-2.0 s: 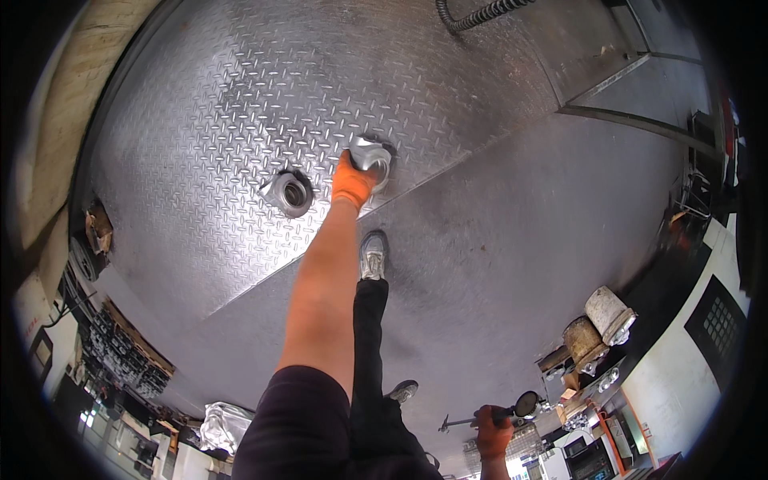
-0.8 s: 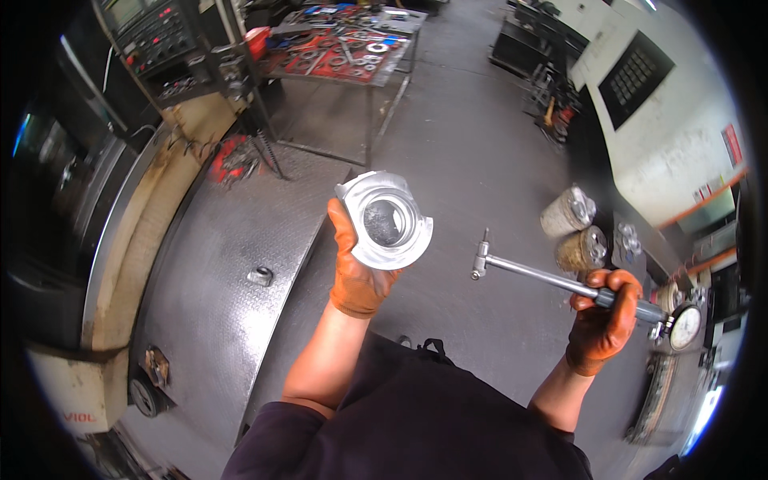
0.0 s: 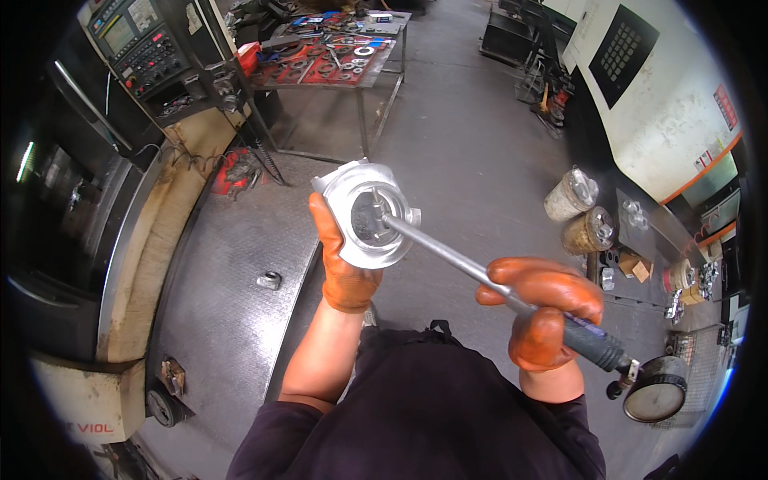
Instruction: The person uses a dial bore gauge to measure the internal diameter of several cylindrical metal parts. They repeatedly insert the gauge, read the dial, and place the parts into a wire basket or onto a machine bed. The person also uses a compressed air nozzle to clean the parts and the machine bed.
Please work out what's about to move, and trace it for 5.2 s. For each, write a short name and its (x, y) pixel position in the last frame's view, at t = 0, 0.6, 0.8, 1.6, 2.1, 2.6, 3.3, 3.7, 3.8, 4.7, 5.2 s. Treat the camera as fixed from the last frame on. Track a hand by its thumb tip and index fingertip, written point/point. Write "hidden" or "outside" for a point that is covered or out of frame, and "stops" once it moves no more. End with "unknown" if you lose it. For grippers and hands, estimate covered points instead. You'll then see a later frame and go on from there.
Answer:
shiny machined metal housing: (366, 215) (387, 221) (394, 219) (393, 213) (401, 206) (376, 203) (383, 206) (378, 205) (377, 205) (400, 220) (376, 205)
dial bore gauge: (538, 314) (554, 324) (564, 301) (576, 258) (586, 265) (567, 240) (568, 243) (572, 247) (572, 247) (607, 248) (585, 272)
left hand: (306, 207)/(362, 169) (317, 208)/(395, 182) (330, 213)/(400, 177) (352, 199)/(399, 176) (404, 217)/(380, 172) (373, 209)/(345, 169) (370, 211)/(358, 167) (371, 204)/(353, 168) (369, 203)/(353, 168) (347, 199)/(405, 181) (365, 257)/(340, 164)
right hand: (518, 318)/(516, 285) (540, 319)/(525, 287) (537, 290)/(531, 262) (575, 243)/(554, 232) (580, 251)/(554, 229) (538, 227)/(531, 222) (541, 230)/(533, 224) (541, 232)/(539, 227) (541, 233)/(539, 228) (620, 219)/(597, 223) (617, 268)/(591, 246)

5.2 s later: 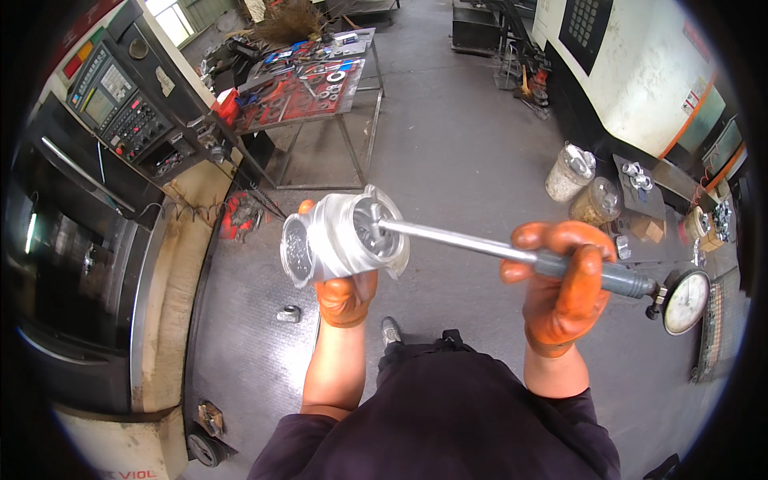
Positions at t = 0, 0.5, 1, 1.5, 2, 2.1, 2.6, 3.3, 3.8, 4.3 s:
shiny machined metal housing: (346, 236) (339, 258) (340, 258) (343, 252) (330, 251) (328, 249) (328, 252) (318, 247) (313, 250) (309, 252)
dial bore gauge: (554, 264) (555, 265) (556, 246) (562, 243) (562, 226) (565, 228) (559, 233) (562, 242) (558, 247) (559, 249)
left hand: (340, 286)/(311, 203) (322, 304)/(299, 215) (319, 310)/(304, 210) (336, 329)/(303, 206) (320, 296)/(293, 207) (320, 300)/(290, 206) (319, 300)/(291, 204) (312, 295)/(276, 204) unknown
right hand: (590, 254)/(558, 236) (584, 226)/(542, 232) (586, 210)/(545, 216) (577, 207)/(544, 217) (543, 213)/(523, 207) (532, 214)/(517, 206) (522, 237)/(515, 221) (526, 239)/(519, 224) (514, 250)/(516, 232) (510, 259)/(519, 234)

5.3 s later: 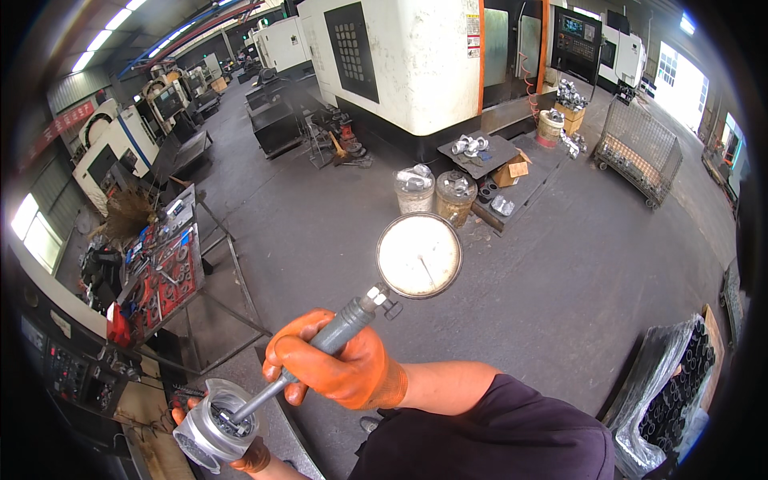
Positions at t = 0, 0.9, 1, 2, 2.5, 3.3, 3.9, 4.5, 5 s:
shiny machined metal housing: (217, 424) (217, 423) (217, 423) (237, 396) (237, 388) (228, 403) (234, 397) stops
dial bore gauge: (329, 338) (332, 338) (332, 338) (366, 317) (334, 334) (300, 400) (278, 383) (283, 363) (310, 350)
left hand: (230, 424)/(177, 409) (231, 459)/(177, 409) (231, 459)/(177, 409) (205, 413)/(213, 375) (208, 403)/(219, 371) (205, 443)/(197, 382) (214, 426)/(211, 379) (211, 421)/(221, 372) (219, 419)/(213, 382)
right hand: (292, 374)/(283, 356) (292, 376)/(284, 357) (292, 376)/(284, 357) (383, 295)/(369, 270) (384, 296)/(329, 307) (309, 401)/(303, 382) (272, 381)/(262, 376) (264, 362)/(255, 367) (274, 352)/(267, 366)

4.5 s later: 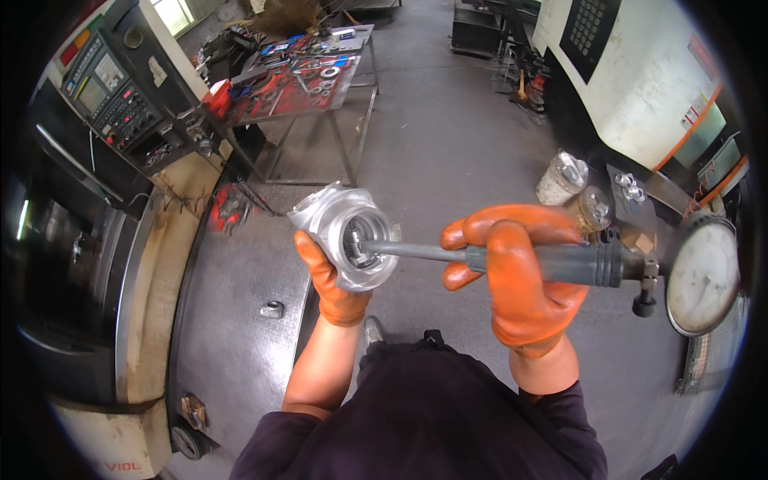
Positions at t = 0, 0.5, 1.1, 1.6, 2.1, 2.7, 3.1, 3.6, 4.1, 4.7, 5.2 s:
shiny machined metal housing: (348, 235) (341, 234) (352, 233) (346, 235) (345, 237) (340, 237) (340, 262) (305, 283) (282, 284) stops
dial bore gauge: (528, 262) (493, 253) (500, 249) (498, 250) (501, 252) (514, 249) (517, 231) (414, 209) (387, 264) (367, 260) (372, 285)
left hand: (290, 246)/(343, 201) (294, 247)/(316, 204) (298, 258)/(323, 201) (291, 256)/(316, 204) (320, 291)/(298, 215) (292, 252)/(307, 202) (323, 258)/(353, 234) (309, 280)/(298, 289) (293, 283)/(277, 293) (293, 322)/(292, 331) (331, 438)/(336, 447)
right hand: (502, 243)/(475, 238) (461, 229)/(433, 236) (456, 245)/(452, 235) (449, 242)/(446, 234) (453, 251)/(452, 245) (479, 253)/(455, 227) (546, 196)/(530, 205) (406, 198)/(410, 209) (383, 267)/(386, 271) (361, 266)/(363, 267) (364, 290)/(374, 283)

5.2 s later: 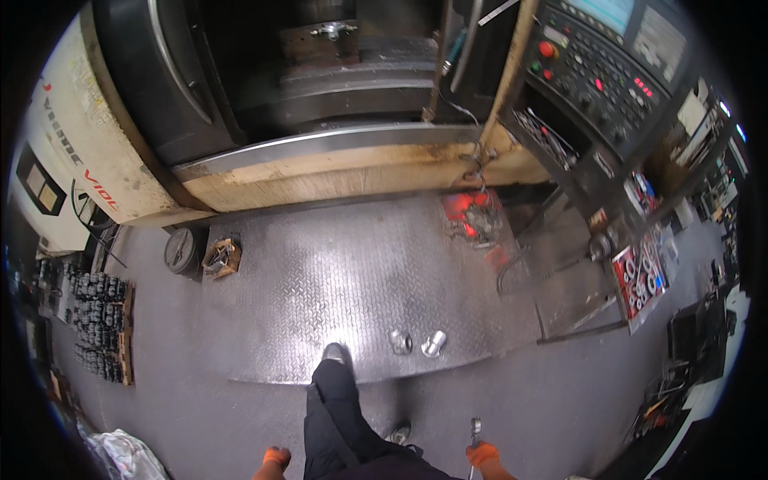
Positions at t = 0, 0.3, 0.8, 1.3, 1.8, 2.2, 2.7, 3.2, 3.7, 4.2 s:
dial bore gauge: (475, 450) (475, 387) (449, 172) (403, 11) outside outside outside (380, 5) (392, 13) (386, 7)
left hand: (287, 450)/(277, 449) (260, 409)/(257, 410) (279, 222)/(279, 225) (267, 207)/(264, 210) (333, 46)/(324, 45) (339, 42)/(332, 42) (322, 48)/(325, 50) (326, 39)/(329, 44) (340, 40)/(334, 43) (334, 40)/(329, 43)
right hand: (469, 447)/(477, 448) (465, 382)/(477, 385) (428, 161)/(442, 178) (394, 9)/(395, 14) outside (345, 2)/(347, 6) outside outside/(385, 3) outside/(396, 8) outside/(392, 2)

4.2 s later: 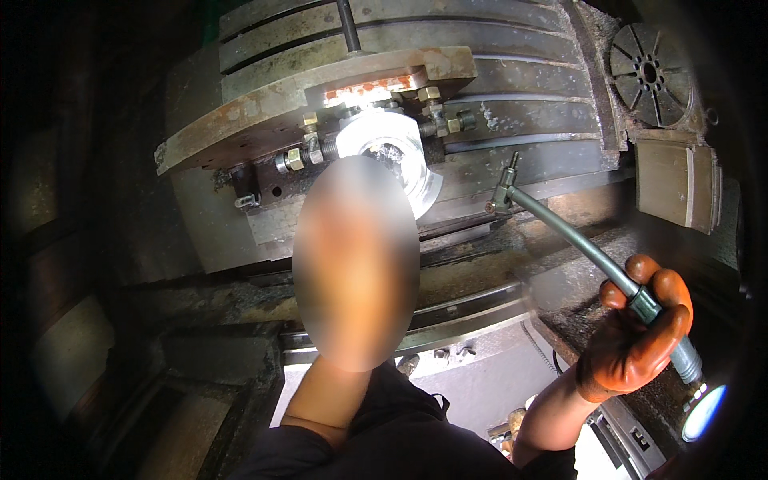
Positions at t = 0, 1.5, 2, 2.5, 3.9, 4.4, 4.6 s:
dial bore gauge: (636, 296) (561, 179) (526, 150) (536, 181) (569, 167) (572, 204) (571, 193)
left hand: (380, 235)/(352, 203) (400, 198)/(350, 152) (398, 197)/(347, 155) (397, 197)/(352, 154) (402, 204)/(350, 157) stops
right hand: (681, 324)/(666, 269) (448, 193)/(440, 169) (442, 189)/(430, 139) (447, 190)/(434, 161) (470, 147)/(469, 146) (492, 192)/(471, 188) (490, 180)/(473, 179)

